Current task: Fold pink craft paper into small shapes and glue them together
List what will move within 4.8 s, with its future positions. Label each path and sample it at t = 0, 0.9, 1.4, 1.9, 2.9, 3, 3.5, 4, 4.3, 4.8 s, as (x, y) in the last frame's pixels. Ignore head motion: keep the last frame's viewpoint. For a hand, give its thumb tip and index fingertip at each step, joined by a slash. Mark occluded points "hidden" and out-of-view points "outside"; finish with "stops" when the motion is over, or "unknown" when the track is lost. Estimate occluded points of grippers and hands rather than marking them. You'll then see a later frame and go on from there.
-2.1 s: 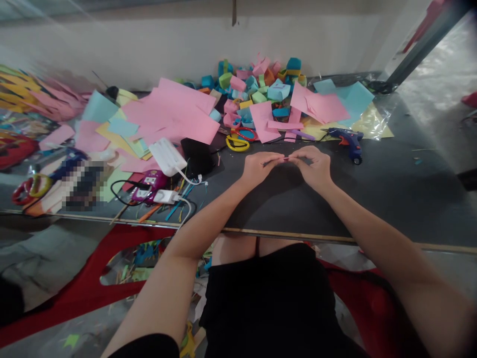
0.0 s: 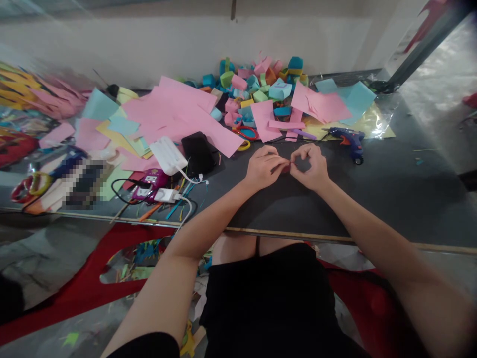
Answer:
left hand: (285, 161)/(286, 163) (287, 160)/(288, 161) (278, 152)/(278, 153) (286, 157)/(286, 155) (285, 156)/(284, 149) (285, 156)/(285, 154) (285, 157)/(283, 162) (285, 157)/(283, 160) (285, 159)/(285, 162) (286, 163)/(287, 166)
right hand: (293, 165)/(304, 162) (296, 164)/(306, 161) (298, 158)/(305, 151) (287, 161)/(294, 162) (288, 156)/(287, 161) (287, 158)/(285, 162) (288, 157)/(288, 167) (283, 160)/(285, 169) (285, 161)/(286, 166) (293, 166)/(302, 159)

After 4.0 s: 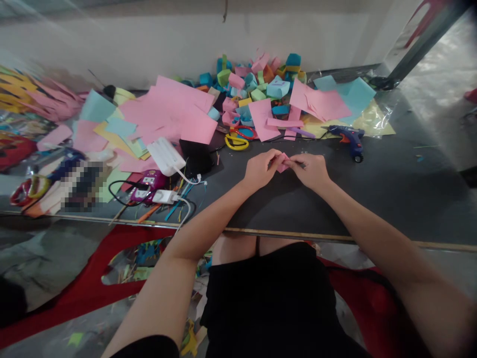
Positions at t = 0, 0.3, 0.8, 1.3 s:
right hand: (281, 159)/(284, 167) (284, 160)/(285, 165) (292, 165)/(300, 158) (293, 163)/(301, 158)

